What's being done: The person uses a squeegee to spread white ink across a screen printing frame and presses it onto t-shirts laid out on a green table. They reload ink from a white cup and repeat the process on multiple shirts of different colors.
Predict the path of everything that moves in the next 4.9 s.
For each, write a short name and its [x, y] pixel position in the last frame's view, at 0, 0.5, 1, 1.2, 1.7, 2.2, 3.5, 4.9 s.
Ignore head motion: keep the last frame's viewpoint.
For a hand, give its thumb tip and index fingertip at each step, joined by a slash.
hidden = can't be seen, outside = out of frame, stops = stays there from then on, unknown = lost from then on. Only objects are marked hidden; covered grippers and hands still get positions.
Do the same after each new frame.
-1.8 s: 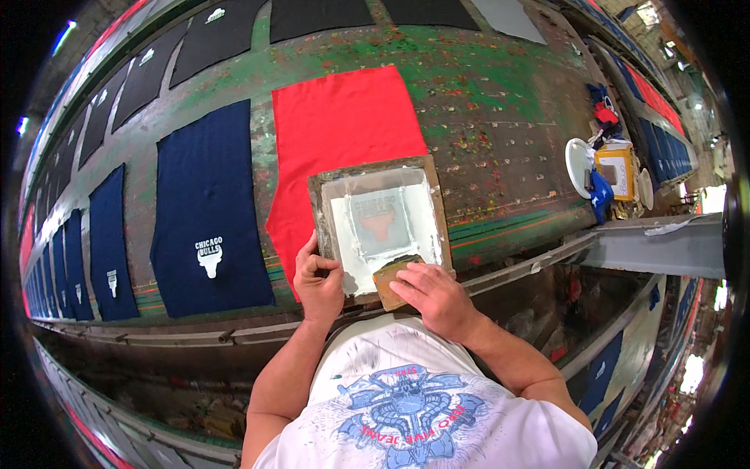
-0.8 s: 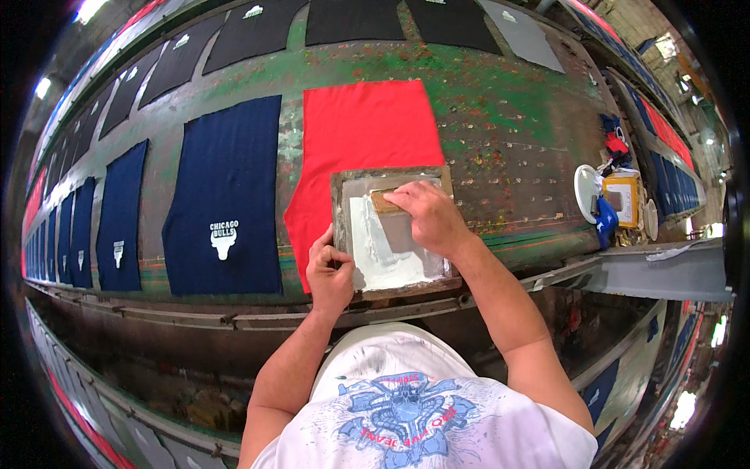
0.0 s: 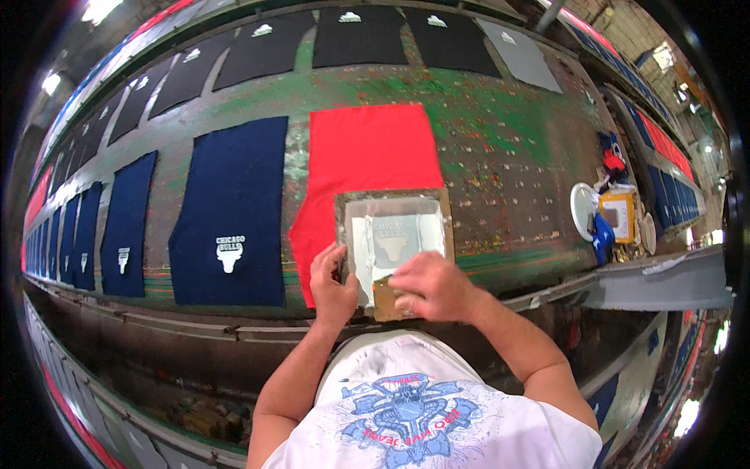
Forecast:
wooden screen printing frame: [395, 249] [395, 250] [398, 247] [395, 244] [422, 238] [442, 252] [499, 377] [575, 378]
wooden squeegee: [396, 298] [399, 296] [398, 300] [393, 298] [386, 297] [381, 290] [467, 338] [589, 344]
left hand: [349, 275]/[343, 249] [350, 274]/[345, 254] [351, 277]/[348, 271] [339, 269]/[335, 262] [345, 245]/[338, 230] [370, 223]/[370, 207] [526, 333]/[528, 335] [596, 356]/[598, 367]
right hand: [402, 303]/[394, 281] [375, 187]/[374, 171] [359, 166]/[364, 173] [400, 135]/[391, 130] [509, 292]/[505, 265] [458, 329]/[485, 307] [437, 410]/[446, 418] [553, 362]/[543, 381]

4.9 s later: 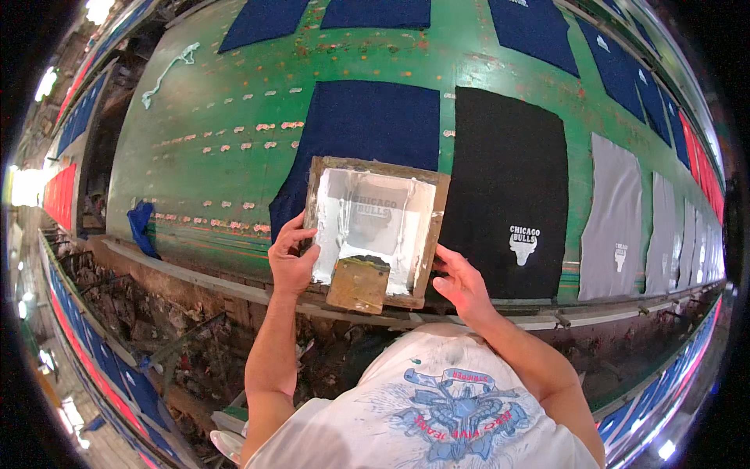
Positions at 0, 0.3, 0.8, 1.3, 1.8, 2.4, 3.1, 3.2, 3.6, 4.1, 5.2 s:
wooden screen printing frame: [374, 230] [366, 229] [363, 232] [366, 234] [367, 236] [367, 234] [359, 235] [358, 234] [361, 233] [345, 218] [345, 218]
left hand: [318, 246]/[318, 230] [319, 249]/[317, 236] [318, 253]/[316, 239] [320, 252]/[315, 237] [311, 248]/[307, 234] [312, 245]/[306, 230] [332, 248]/[327, 235] [332, 249]/[328, 235] [330, 248]/[326, 235] [292, 260]/[287, 240] [143, 286]/[140, 283]
right hand: [439, 280]/[437, 245] [428, 280]/[431, 246] [423, 282]/[427, 246] [456, 275]/[463, 241] [489, 272]/[498, 240] [468, 283]/[468, 262] [389, 231]/[376, 208] [389, 236]/[379, 215] [374, 234]/[363, 222] [305, 243]/[295, 235] [152, 234]/[144, 236]

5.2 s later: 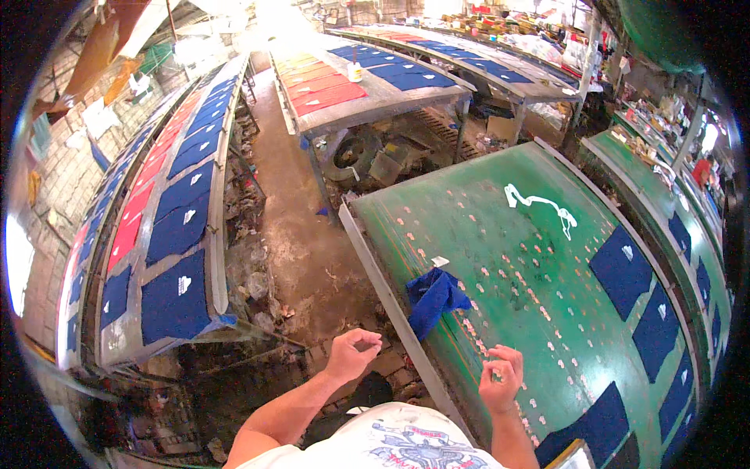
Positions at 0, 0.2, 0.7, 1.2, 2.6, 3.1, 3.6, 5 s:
left hand: [377, 345]/[376, 337] [365, 328]/[362, 320] [283, 272]/[281, 268] [239, 246]/[239, 245] [316, 118]/[311, 111] [315, 120]/[310, 114] [319, 112]/[311, 102] [371, 81]/[367, 69]
right hand: [484, 364]/[488, 365] [473, 346]/[474, 339] [323, 266]/[314, 258] [284, 225]/[276, 219] [329, 127]/[326, 121] [337, 121]/[334, 115] [362, 113]/[359, 107] [361, 87]/[372, 76]

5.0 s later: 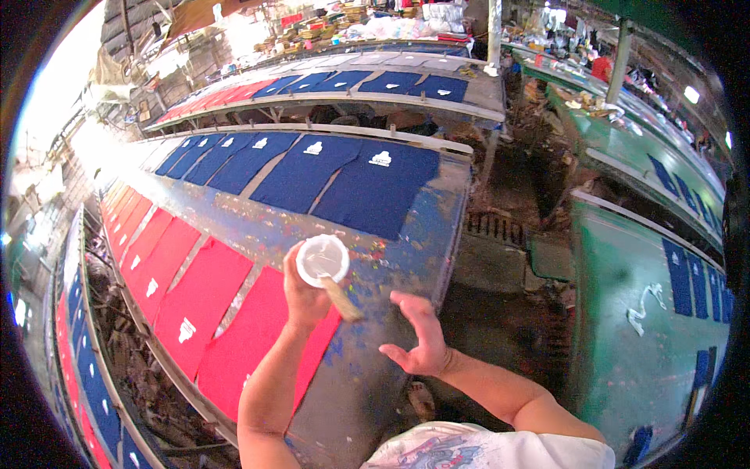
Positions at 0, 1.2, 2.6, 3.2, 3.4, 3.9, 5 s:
white ink jar with yellow label: [322, 263] outside hidden hidden hidden [674, 420] hidden
left hand: [344, 280]/[305, 245] outside unknown

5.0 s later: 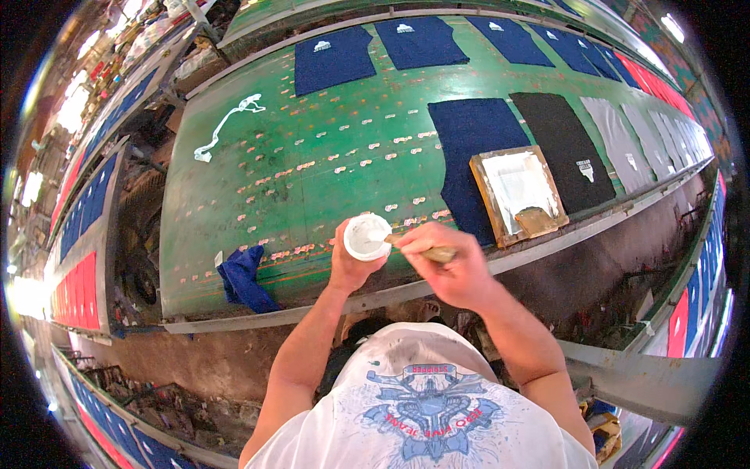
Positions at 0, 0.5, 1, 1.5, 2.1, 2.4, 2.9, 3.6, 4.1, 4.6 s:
white ink jar with yellow label: [367, 237] [368, 238] [371, 238] [367, 228] [378, 239] [382, 243] [382, 242] [399, 238] [391, 197] [418, 165]
wooden stirring stick: [404, 243] [415, 231] [400, 239] [415, 248] [424, 260] [439, 253] [440, 250] [462, 240] [456, 213] [514, 159]
left hand: [386, 255]/[357, 219] [382, 263]/[365, 215] [374, 268]/[375, 214] [389, 244]/[347, 212] [395, 261]/[370, 216] [398, 265]/[377, 221] [397, 268]/[379, 219] [401, 255]/[388, 217] [384, 211]/[378, 175] [428, 178]/[404, 135]
right hand: [409, 255]/[406, 253] [418, 247]/[415, 246] [397, 255]/[394, 250] [408, 258]/[405, 252] [424, 278]/[423, 273] [440, 271]/[438, 270] [443, 264]/[444, 265] [488, 259]/[489, 250] [499, 245]/[477, 223] [546, 200]/[534, 176]

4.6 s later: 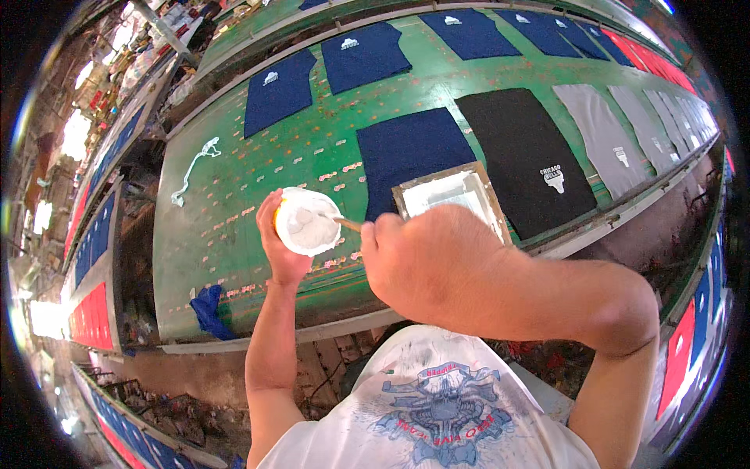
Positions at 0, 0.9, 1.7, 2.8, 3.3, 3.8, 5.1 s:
white ink jar with yellow label: [306, 220] [295, 214] [321, 205] [295, 97] [339, 108] [405, 132] [386, 188]
wooden stirring stick: [354, 225] [344, 211] [403, 193] [487, 178] [492, 179] [493, 208] [503, 220]
left hand: [325, 228]/[281, 197] [315, 218]/[265, 189] [332, 210]/[296, 173] [324, 97]/[234, 59] [359, 115]/[300, 76] [387, 135]/[406, 102] [374, 194]/[375, 165]
right hand: [404, 268]/[389, 239] [409, 257]/[395, 230] [451, 231]/[442, 207] [544, 203]/[515, 173] [569, 213]/[549, 188] [546, 228]/[526, 214] [557, 230]/[542, 222]

